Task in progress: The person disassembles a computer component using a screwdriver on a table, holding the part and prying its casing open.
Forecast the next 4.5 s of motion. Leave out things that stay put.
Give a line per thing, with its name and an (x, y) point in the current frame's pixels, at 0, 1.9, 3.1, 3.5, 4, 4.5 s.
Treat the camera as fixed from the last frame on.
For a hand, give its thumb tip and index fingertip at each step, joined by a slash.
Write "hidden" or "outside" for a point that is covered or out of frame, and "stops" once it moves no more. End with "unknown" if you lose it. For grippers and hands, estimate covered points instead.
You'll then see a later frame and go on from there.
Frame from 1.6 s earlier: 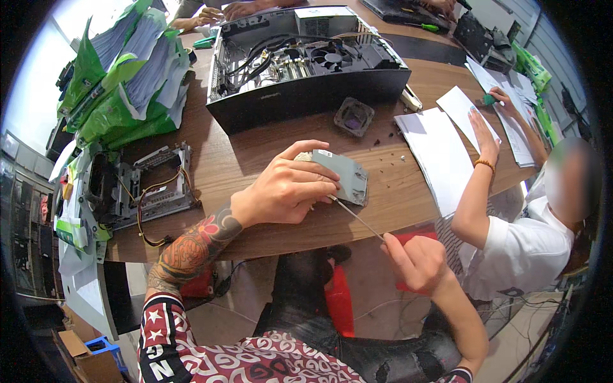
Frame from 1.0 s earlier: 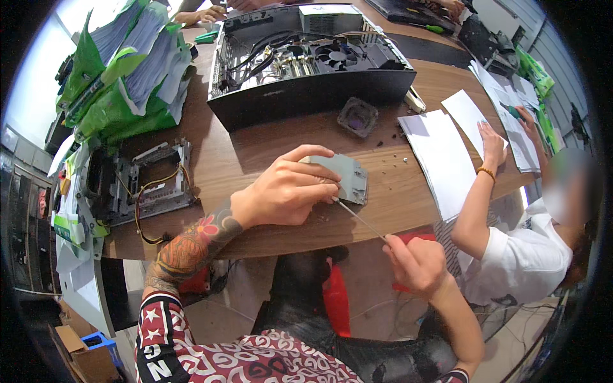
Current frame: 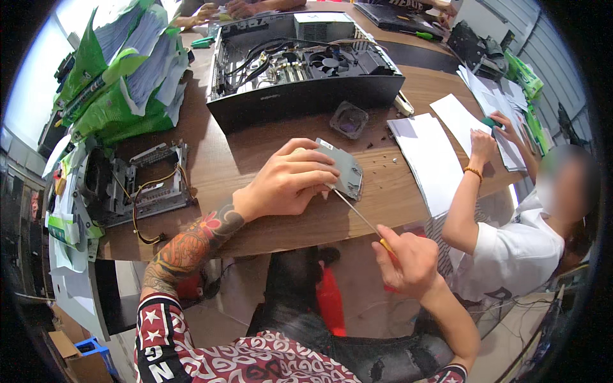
yellow-handled screwdriver: (380, 238) (372, 235) (350, 238) (350, 236) (379, 227) (394, 220)
left hand: (320, 188)/(333, 184) (320, 185)/(324, 172) (321, 186)/(317, 186) (325, 185)/(321, 184) (319, 179)/(323, 174) (315, 191)/(327, 189)
right hand: (375, 244)/(380, 225) (366, 237)/(368, 246) (342, 247)/(347, 253) (344, 243)/(348, 251) (373, 232)/(381, 229) (397, 227)/(398, 219)

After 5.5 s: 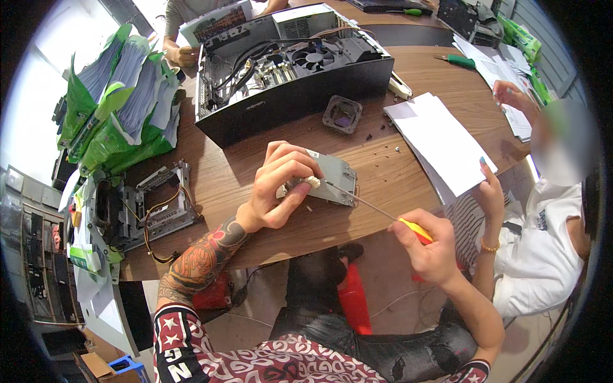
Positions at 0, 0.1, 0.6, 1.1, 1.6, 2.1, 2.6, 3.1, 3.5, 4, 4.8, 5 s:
yellow-handled screwdriver: (395, 218) (394, 219) (393, 220) (397, 222) (400, 226) (389, 223) (375, 226) (404, 219) (396, 220) (392, 221) (401, 220) (402, 214)
gray metal computer component: (331, 177) (331, 177) (333, 178) (336, 176) (337, 178) (331, 175) (330, 176) (331, 176) (335, 174) (334, 175) (341, 188) (343, 191)
small white tissue wad: (312, 182) (312, 182) (319, 186) (325, 193) (326, 203) (322, 183) (318, 174) (321, 172) (323, 178) (323, 180) (326, 208) (328, 213)
left hand: (304, 191)/(309, 182) (306, 191)/(309, 181) (318, 194)/(316, 184) (316, 192)/(320, 186) (306, 198)/(320, 196) (315, 186)/(317, 181) (316, 178)/(310, 174) (323, 182)/(321, 176) (320, 182)/(322, 175) (321, 183)/(320, 176) (315, 208)/(325, 203) (317, 215)/(327, 208)
right hand: (391, 228)/(395, 227) (390, 229)/(394, 228) (388, 231)/(394, 227) (394, 231)/(403, 226) (396, 241)/(403, 233) (383, 230)/(391, 234) (369, 235)/(376, 234) (386, 220)/(392, 221) (391, 228)/(397, 225) (387, 231)/(394, 227) (402, 227)/(411, 227) (403, 220)/(406, 222)

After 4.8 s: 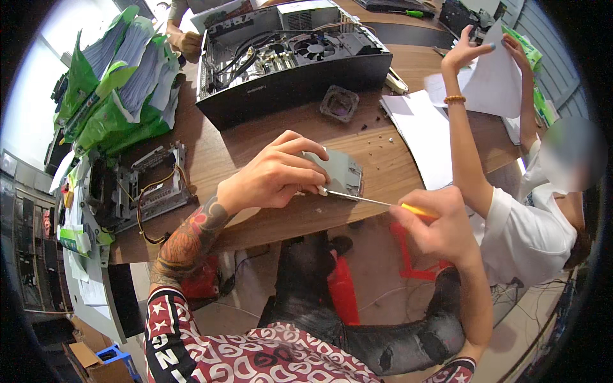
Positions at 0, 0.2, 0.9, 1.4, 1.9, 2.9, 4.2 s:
yellow-handled screwdriver: (394, 205) (395, 201) (391, 207) (388, 202) (386, 202) (387, 211) (381, 215)
small white tissue wad: (321, 191) (323, 195) (321, 183) (320, 191) (320, 184) (304, 173) (312, 178)
left hand: (310, 191)/(320, 186) (311, 197)/(322, 190) (311, 185)/(318, 179) (309, 190)/(320, 186) (310, 187)/(322, 179) (294, 183)/(307, 173) (309, 181)/(315, 173)
right hand: (395, 212)/(404, 213) (395, 205)/(398, 209) (385, 217)/(395, 216) (387, 202)/(386, 214) (383, 204)/(384, 215) (382, 218)/(390, 217) (376, 224)/(386, 222)

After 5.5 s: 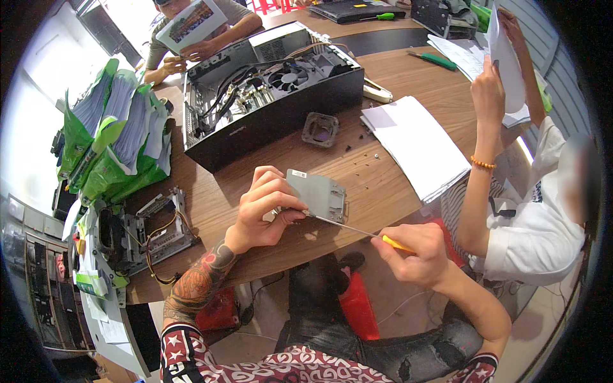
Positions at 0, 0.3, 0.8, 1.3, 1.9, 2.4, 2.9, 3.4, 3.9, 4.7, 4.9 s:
yellow-handled screwdriver: (376, 237) (376, 243) (378, 233) (372, 231) (371, 234) (346, 249) (364, 245) (369, 229) (368, 230) (374, 223) (373, 225)
small white tissue wad: (305, 213) (310, 212) hidden hidden hidden hidden hidden hidden hidden (301, 197) (301, 201)
left hand: (303, 218)/(302, 207) (304, 215)/(305, 207) (305, 214)/(306, 208) (299, 215)/(301, 209) (301, 213)/(303, 208) (298, 196)/(296, 193) (300, 202)/(304, 199) (299, 206)/(301, 202) stops
right hand: (374, 243)/(384, 240) (373, 247)/(387, 239) (373, 242)/(385, 241) (371, 234)/(377, 238) (365, 242)/(378, 245) (342, 253)/(366, 254) (361, 251)/(381, 252) (365, 233)/(374, 242) (363, 237)/(373, 237) (369, 226)/(374, 232) (369, 228)/(374, 232)

